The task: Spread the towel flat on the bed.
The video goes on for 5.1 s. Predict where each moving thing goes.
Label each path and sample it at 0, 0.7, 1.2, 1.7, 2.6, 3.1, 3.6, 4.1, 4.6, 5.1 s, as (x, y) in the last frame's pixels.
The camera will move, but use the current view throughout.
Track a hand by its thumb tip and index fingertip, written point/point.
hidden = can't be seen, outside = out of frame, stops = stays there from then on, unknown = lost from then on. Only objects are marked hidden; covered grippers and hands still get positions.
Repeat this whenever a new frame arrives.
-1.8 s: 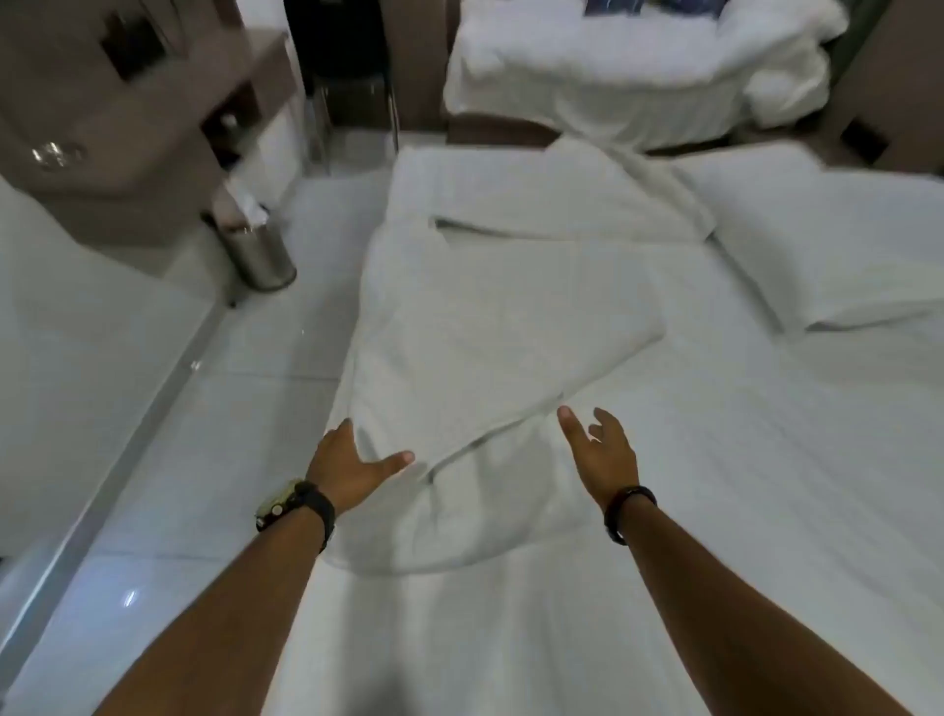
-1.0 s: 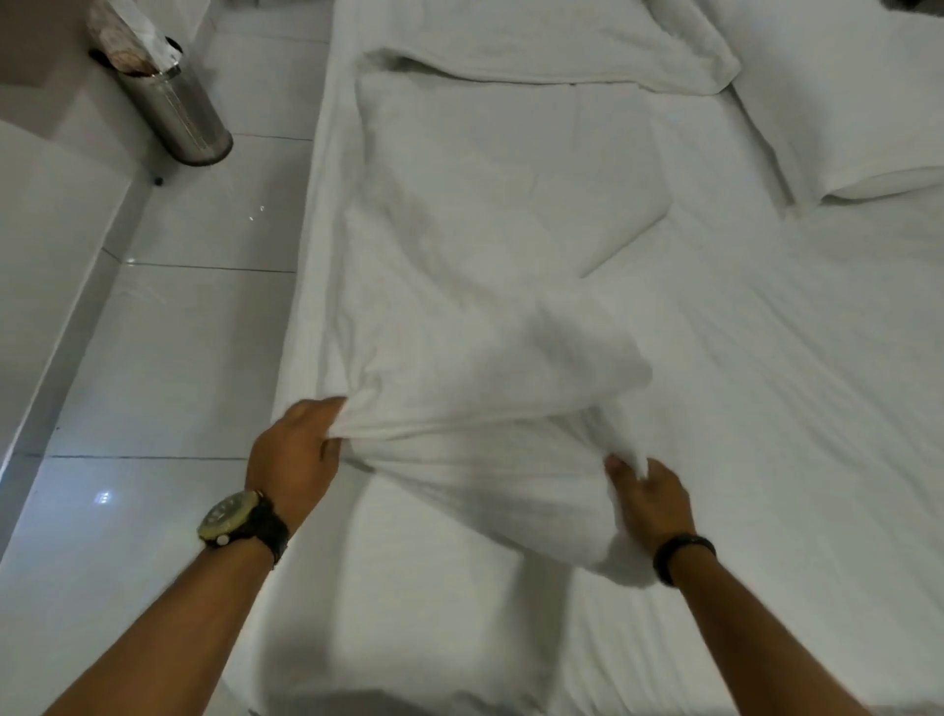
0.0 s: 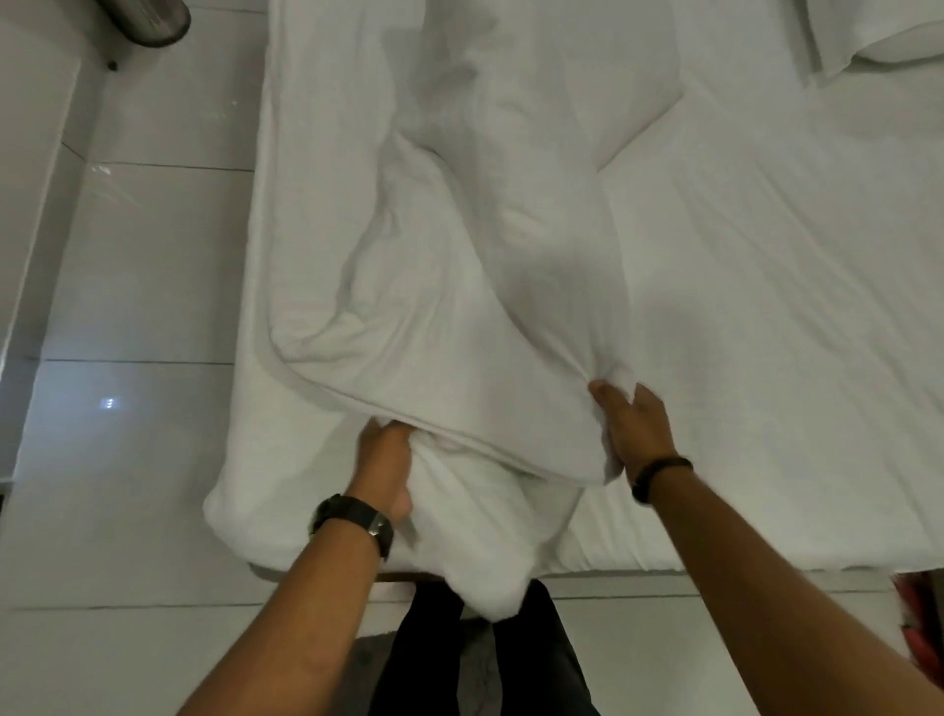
large white towel: (465, 244) (447, 248) (471, 298) (473, 345) (484, 399) (464, 379) (451, 362) (466, 351) (454, 300) (454, 244)
left hand: (424, 416)/(423, 410) (365, 475)/(335, 484) (270, 484)/(263, 487) (201, 580)/(211, 551) (218, 584)/(219, 594) (214, 598)/(180, 616) (323, 611)/(276, 547) (308, 580)/(271, 505) (368, 412)/(345, 352) (358, 369)/(313, 300)
right hand: (595, 381)/(596, 379) (568, 309)/(614, 285) (609, 298)/(650, 299) (774, 563)/(781, 537) (708, 567)/(735, 584) (657, 561)/(681, 587) (588, 571)/(651, 541) (630, 536)/(682, 513) (481, 399)/(497, 360) (550, 344)/(603, 341)

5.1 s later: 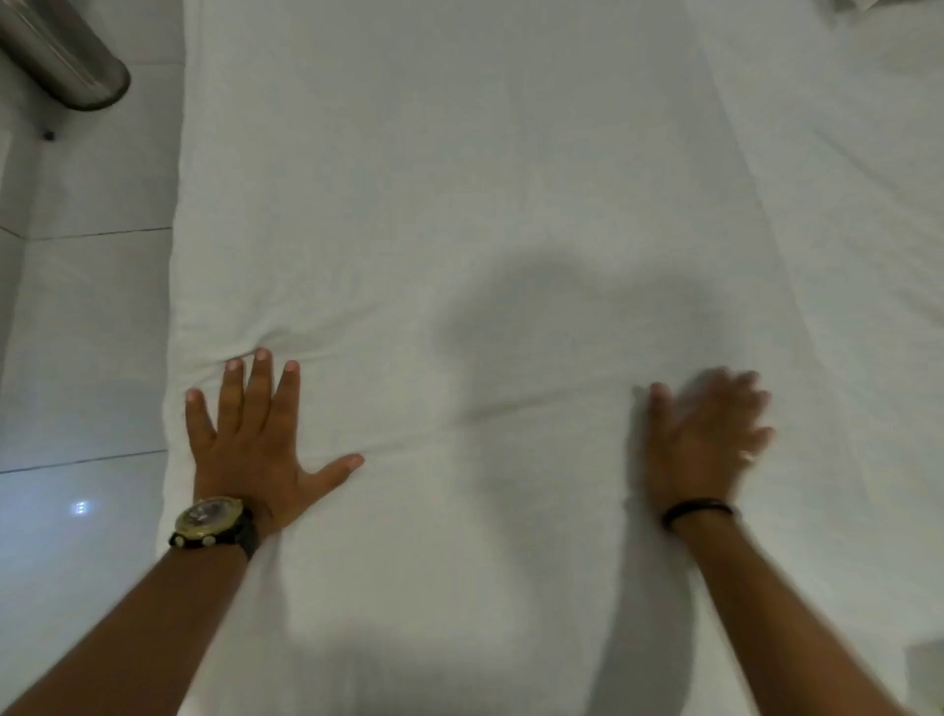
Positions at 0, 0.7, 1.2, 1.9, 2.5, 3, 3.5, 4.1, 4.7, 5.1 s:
large white towel: (465, 266) (423, 246) (482, 304) (472, 226) (590, 288) (618, 301) (519, 209) (458, 79) (467, 79) outside
left hand: (359, 452)/(287, 367) (350, 457)/(288, 355) (355, 467)/(335, 361) (437, 195)/(493, 149) (646, 250)/(732, 191) (671, 257)/(725, 207) (610, 197)/(670, 166) outside (441, 21)/outside outside
right hand: (614, 380)/(675, 363) (553, 404)/(629, 414) (559, 622)/(642, 652) (569, 599)/(621, 703) (692, 403)/(773, 441) (873, 608)/(902, 713) (552, 413)/(593, 485) outside (342, 228)/(329, 335) (349, 31)/(385, 82)

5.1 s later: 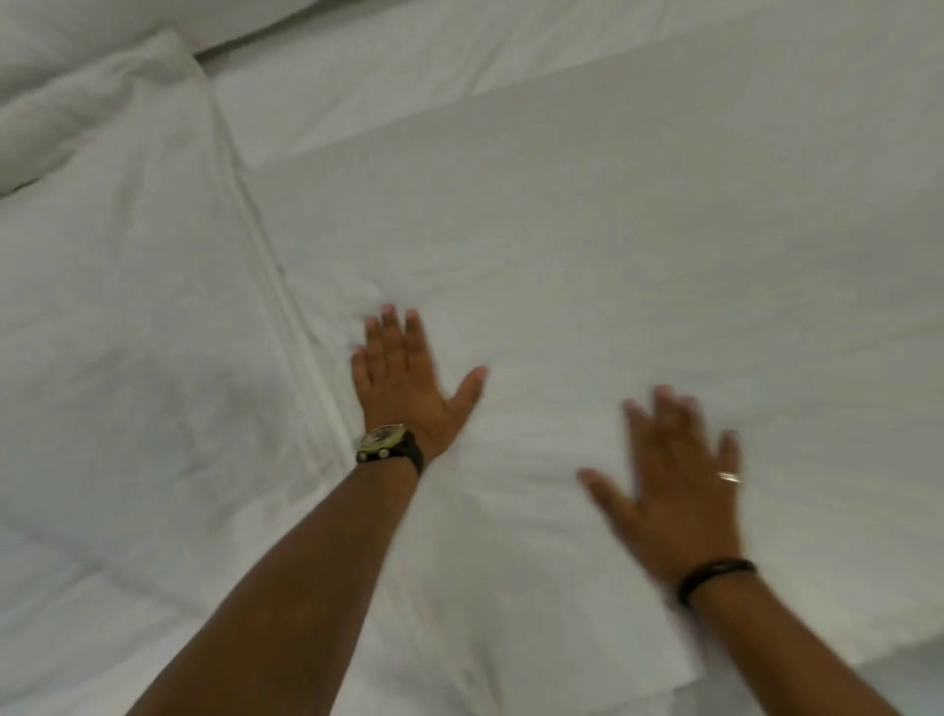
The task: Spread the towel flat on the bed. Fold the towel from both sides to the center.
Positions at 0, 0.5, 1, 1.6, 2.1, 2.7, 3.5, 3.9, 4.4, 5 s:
large white towel: (501, 340) (365, 355) (345, 353) (258, 442) (89, 537) (62, 532) (33, 567) (195, 511) (396, 434) (474, 397)
left hand: (478, 370)/(405, 315) (328, 483)/(322, 390) (105, 523)/(95, 497) outside outside outside outside outside/(50, 662) (222, 627)/(220, 511) (353, 512)/(330, 391)
right hand: (594, 473)/(637, 416) (359, 495)/(461, 454) (355, 486)/(454, 443) outside/(186, 655) outside outside outside outside/(279, 641) (341, 599)/(419, 521) (757, 496)/(851, 514)

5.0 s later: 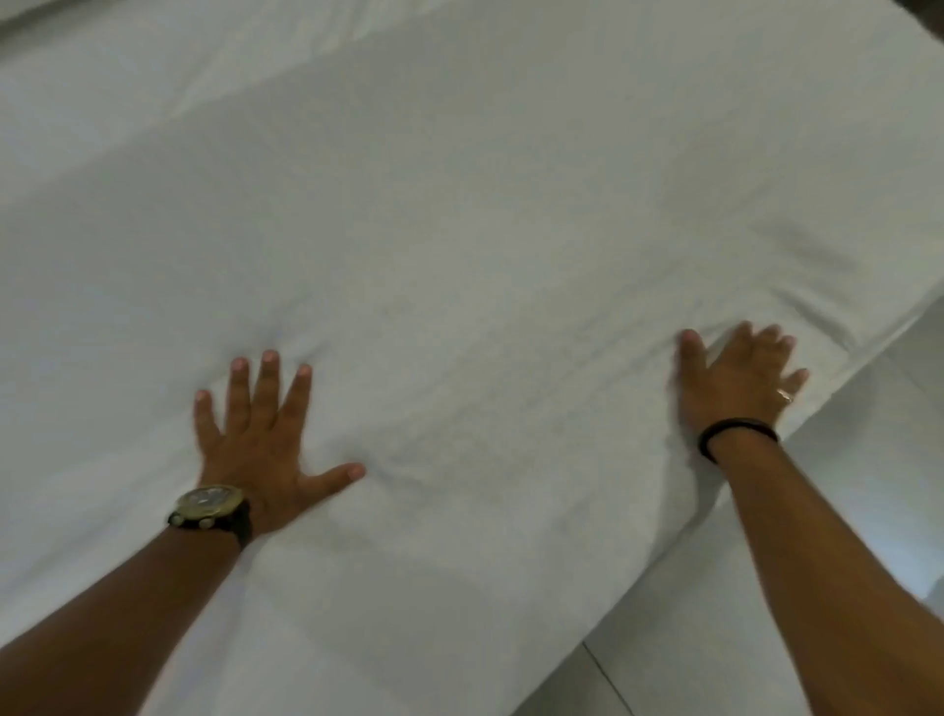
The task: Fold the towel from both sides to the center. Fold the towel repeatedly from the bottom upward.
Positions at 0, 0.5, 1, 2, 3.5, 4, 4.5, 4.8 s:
large white towel: (443, 325) (262, 450) (176, 513) (32, 548) outside hidden (59, 460) (27, 455)
left hand: (360, 461)/(295, 359) (100, 532)/(92, 419) outside outside outside unknown
right hand: (690, 338)/(753, 334) (223, 607)/(311, 567) (204, 605)/(289, 580) outside outside unknown

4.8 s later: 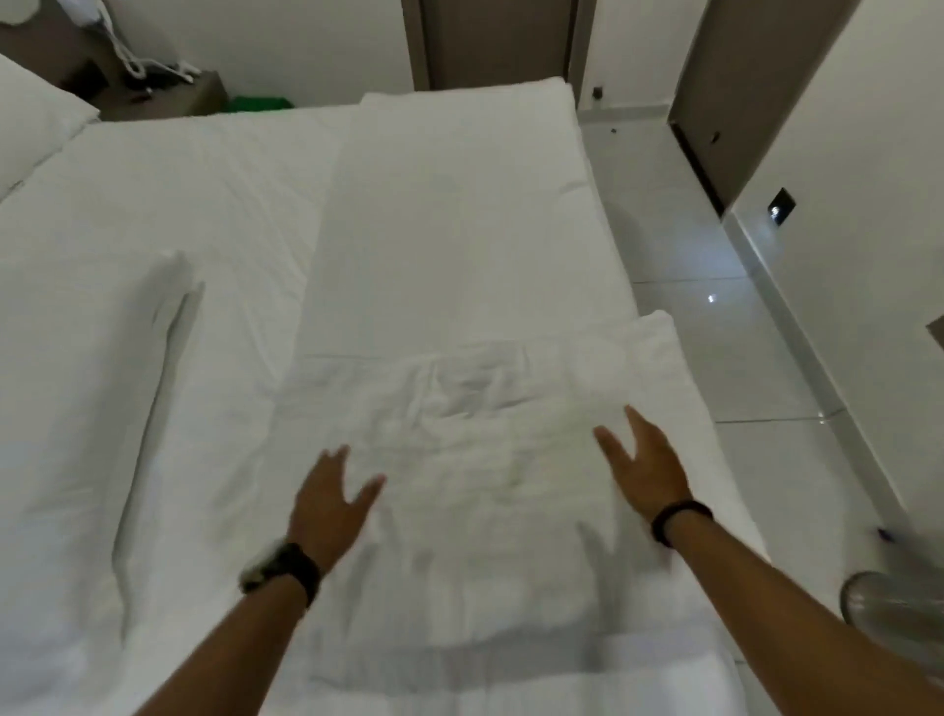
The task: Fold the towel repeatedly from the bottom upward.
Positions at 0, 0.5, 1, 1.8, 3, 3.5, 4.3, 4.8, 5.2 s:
large white towel: (472, 384) (473, 409) (478, 394) (486, 419) (446, 522) (449, 319) (462, 326) (468, 328) (465, 339)
left hand: (395, 471)/(354, 451) (370, 507)/(336, 465) (410, 421)/(382, 377) (295, 680)/(345, 589) outside (273, 290)/(280, 282) (446, 397)/(438, 357) (419, 402)/(395, 372) (341, 462)/(298, 490)
right hand: (600, 426)/(630, 411) (602, 486)/(641, 465) (599, 397)/(630, 369) (650, 617)/(624, 564) outside (589, 260)/(582, 256) (488, 379)/(508, 344) (561, 409)/(589, 381) (610, 472)/(615, 506)

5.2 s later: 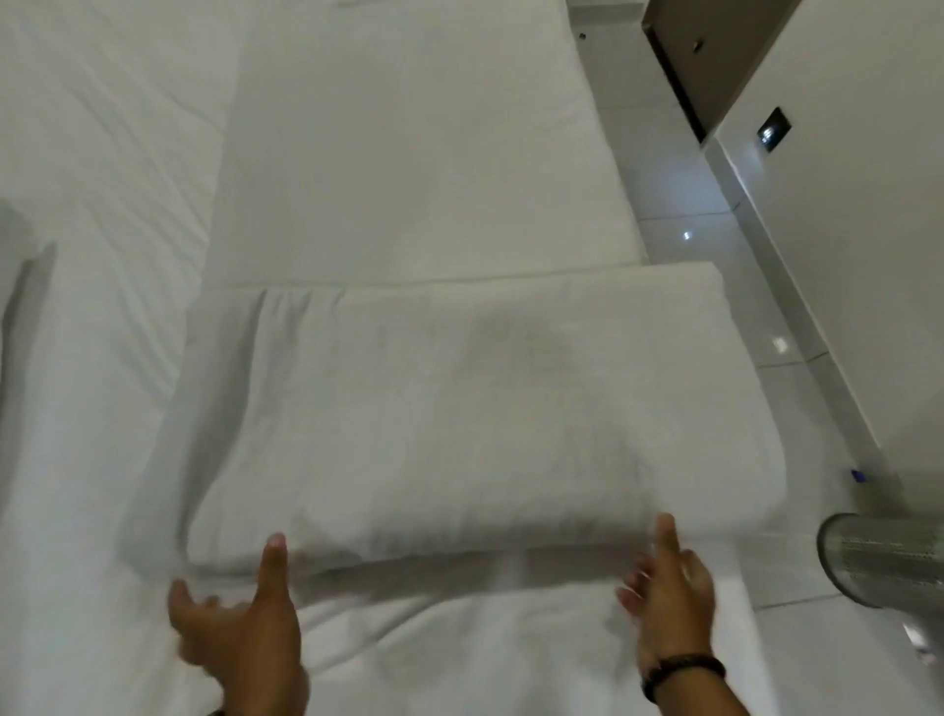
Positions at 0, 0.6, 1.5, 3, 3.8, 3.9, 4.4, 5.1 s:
large white towel: (443, 317) (440, 325) (430, 538) (418, 322) (443, 327) (447, 327) (438, 343) outside
left hand: (279, 520)/(221, 554) (246, 528)/(229, 530) outside (220, 388)/(143, 379) (386, 487)/(350, 404) (332, 551)/(289, 455) (244, 566)/(252, 540) unknown
right hand: (665, 510)/(650, 528) (625, 460)/(631, 465) outside/(807, 692) (676, 402)/(742, 391) (475, 465)/(498, 397) (538, 508)/(566, 429) (631, 497)/(614, 470) outside

